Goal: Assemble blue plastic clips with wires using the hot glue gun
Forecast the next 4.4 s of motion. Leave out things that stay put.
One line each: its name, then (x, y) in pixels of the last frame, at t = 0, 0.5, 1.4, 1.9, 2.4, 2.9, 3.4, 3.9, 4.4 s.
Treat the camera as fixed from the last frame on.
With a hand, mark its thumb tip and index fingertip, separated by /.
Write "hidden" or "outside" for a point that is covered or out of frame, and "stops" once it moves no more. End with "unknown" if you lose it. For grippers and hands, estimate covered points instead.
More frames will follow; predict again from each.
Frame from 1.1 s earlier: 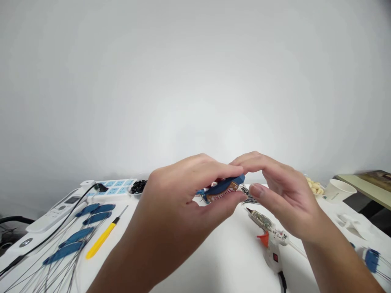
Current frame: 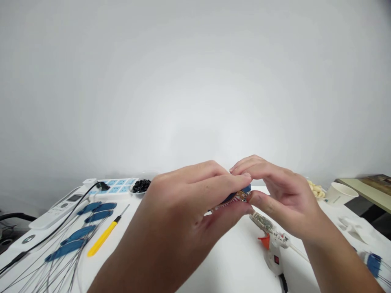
blue plastic clip with wires: (232, 196) (238, 195) (237, 190) (237, 189) (247, 206) (252, 213) (255, 193) (239, 192) (237, 194)
left hand: (241, 203)/(252, 194) (240, 201)/(255, 193) (242, 199)/(259, 188) (240, 194)/(256, 183) (263, 194)/(266, 174) (260, 200)/(268, 179) (269, 212)/(272, 186) (243, 198)/(259, 185) (246, 202)/(257, 187)
right hand: (246, 196)/(239, 187) (249, 197)/(241, 187) (243, 190)/(242, 191) (257, 188)/(242, 185) (267, 189)/(270, 202) (268, 195)/(284, 220) (266, 195)/(272, 213) (253, 193)/(249, 179) (250, 193)/(249, 181)

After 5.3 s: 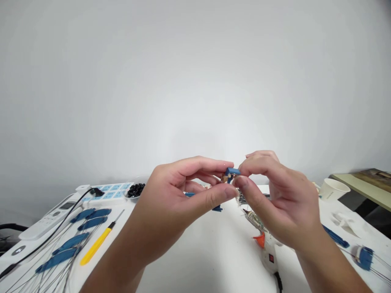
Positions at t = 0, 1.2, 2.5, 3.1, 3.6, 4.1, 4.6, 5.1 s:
blue plastic clip with wires: (227, 179) (230, 179) (189, 198) (196, 220) (195, 220) (206, 206) (213, 212) (215, 213)
white hot glue gun: (267, 236) (267, 236) (267, 225) (270, 230) (290, 202) (259, 191) (246, 230) (250, 236)
left hand: (238, 194)/(235, 171) (239, 191)/(238, 175) (189, 191)/(193, 190) (203, 212)/(206, 213) (201, 214)/(208, 210) (206, 201)/(213, 200) (213, 201)/(217, 210) (214, 202)/(221, 207)
right hand: (241, 181)/(241, 190) (241, 180)/(238, 187) (260, 228)/(265, 257) (268, 248)/(278, 260) (279, 228)/(283, 227) (250, 203)/(241, 200) (239, 243)/(233, 246) (242, 246)/(238, 250)

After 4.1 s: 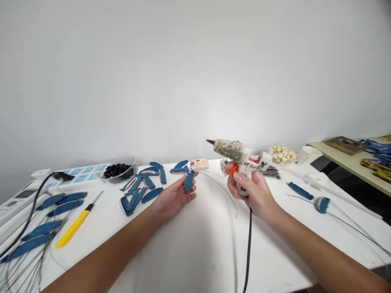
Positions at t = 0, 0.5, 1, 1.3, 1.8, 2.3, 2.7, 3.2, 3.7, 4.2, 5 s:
blue plastic clip with wires: (189, 181) (196, 185) (198, 186) stops
white hot glue gun: (242, 160) (228, 197) (231, 201) (229, 197) (230, 196) (230, 195) (230, 195) (230, 196) stops
left hand: (189, 176)/(196, 174) (196, 175)/(201, 183) (197, 176)/(204, 180) (198, 178)/(204, 180) (197, 177)/(203, 176) (197, 177)/(202, 176) (197, 178)/(203, 177) stops
right hand: (232, 173)/(224, 171) (221, 209)/(216, 212) (224, 212)/(220, 215) (225, 210)/(220, 211) (229, 210)/(222, 211) (228, 210)/(224, 213) (229, 210)/(226, 214) (230, 210)/(227, 213) (230, 210)/(231, 214) (231, 210)/(232, 213) (233, 212)/(232, 215)

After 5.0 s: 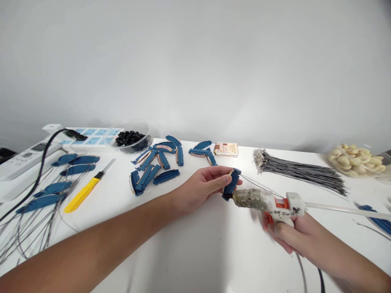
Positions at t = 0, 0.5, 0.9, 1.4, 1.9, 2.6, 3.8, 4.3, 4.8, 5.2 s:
blue plastic clip with wires: (231, 185) (231, 183) (230, 180) (228, 178) (207, 183) (206, 186) (194, 175) (202, 184) (192, 180) (190, 184)
white hot glue gun: (271, 205) (270, 204) (273, 203) (302, 187) (268, 159) (261, 154) (361, 204) (298, 236) stops
thin black wire: hidden hidden hidden hidden hidden hidden hidden hidden (299, 170) (362, 186)
left hand: (234, 177)/(237, 174) (233, 175)/(238, 172) (232, 173)/(235, 170) (230, 169)/(233, 169) (208, 173)/(211, 174) (206, 177)/(210, 177) (196, 166)/(196, 169) (208, 173)/(208, 175) (198, 170)/(199, 173) (197, 179)/(194, 181)
right hand: (272, 229)/(271, 233) (268, 224)/(258, 222) (268, 225)/(261, 222) (288, 209)/(270, 205) (261, 166)/(262, 176) (255, 160)/(262, 169) (356, 217)/(328, 204) (310, 231)/(290, 213) (268, 159)/(269, 154) (347, 168)/(329, 171)

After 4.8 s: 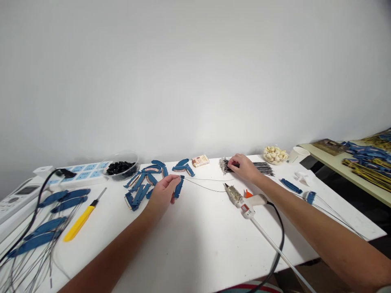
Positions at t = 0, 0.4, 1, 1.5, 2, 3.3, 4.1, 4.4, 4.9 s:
thin black wire: (244, 167) (251, 163) (213, 196) (209, 199) (211, 203) (213, 205) (214, 210) stops
left hand: (181, 178)/(182, 182) (181, 184)/(179, 188) (196, 202)/(198, 190) (199, 208)/(205, 202) (204, 208)/(208, 200) (203, 213)/(210, 204) (213, 214)/(210, 209) (212, 215)/(212, 207) (211, 214)/(212, 204)
right hand: (227, 164)/(228, 160) (244, 157)/(242, 160) (217, 198)/(217, 201) (214, 202)/(212, 203) (215, 205)/(215, 208) (217, 205)/(214, 210) (213, 206)/(213, 213) (214, 203)/(212, 210) (214, 204)/(210, 208)

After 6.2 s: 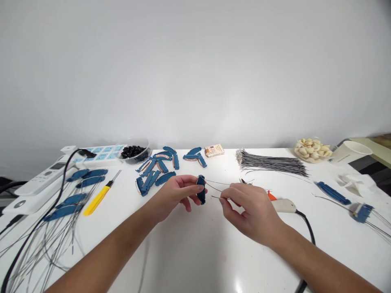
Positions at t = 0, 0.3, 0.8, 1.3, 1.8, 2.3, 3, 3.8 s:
blue plastic clip with wires: (201, 190) (204, 198) (203, 202) (201, 204) (202, 207) stops
thin black wire: (219, 198) (219, 196) (218, 212) (215, 221) stops
left hand: (206, 186)/(206, 187) (205, 192)/(211, 191) (204, 196)/(210, 194) (207, 207)/(210, 196) (209, 216)/(213, 199) (210, 218)/(213, 200) (212, 210)/(214, 198) (211, 210)/(214, 197)
right hand: (228, 198)/(225, 205) (228, 197)/(227, 204) (225, 210)/(225, 219) (222, 216)/(223, 227) (222, 219)/(226, 231) stops

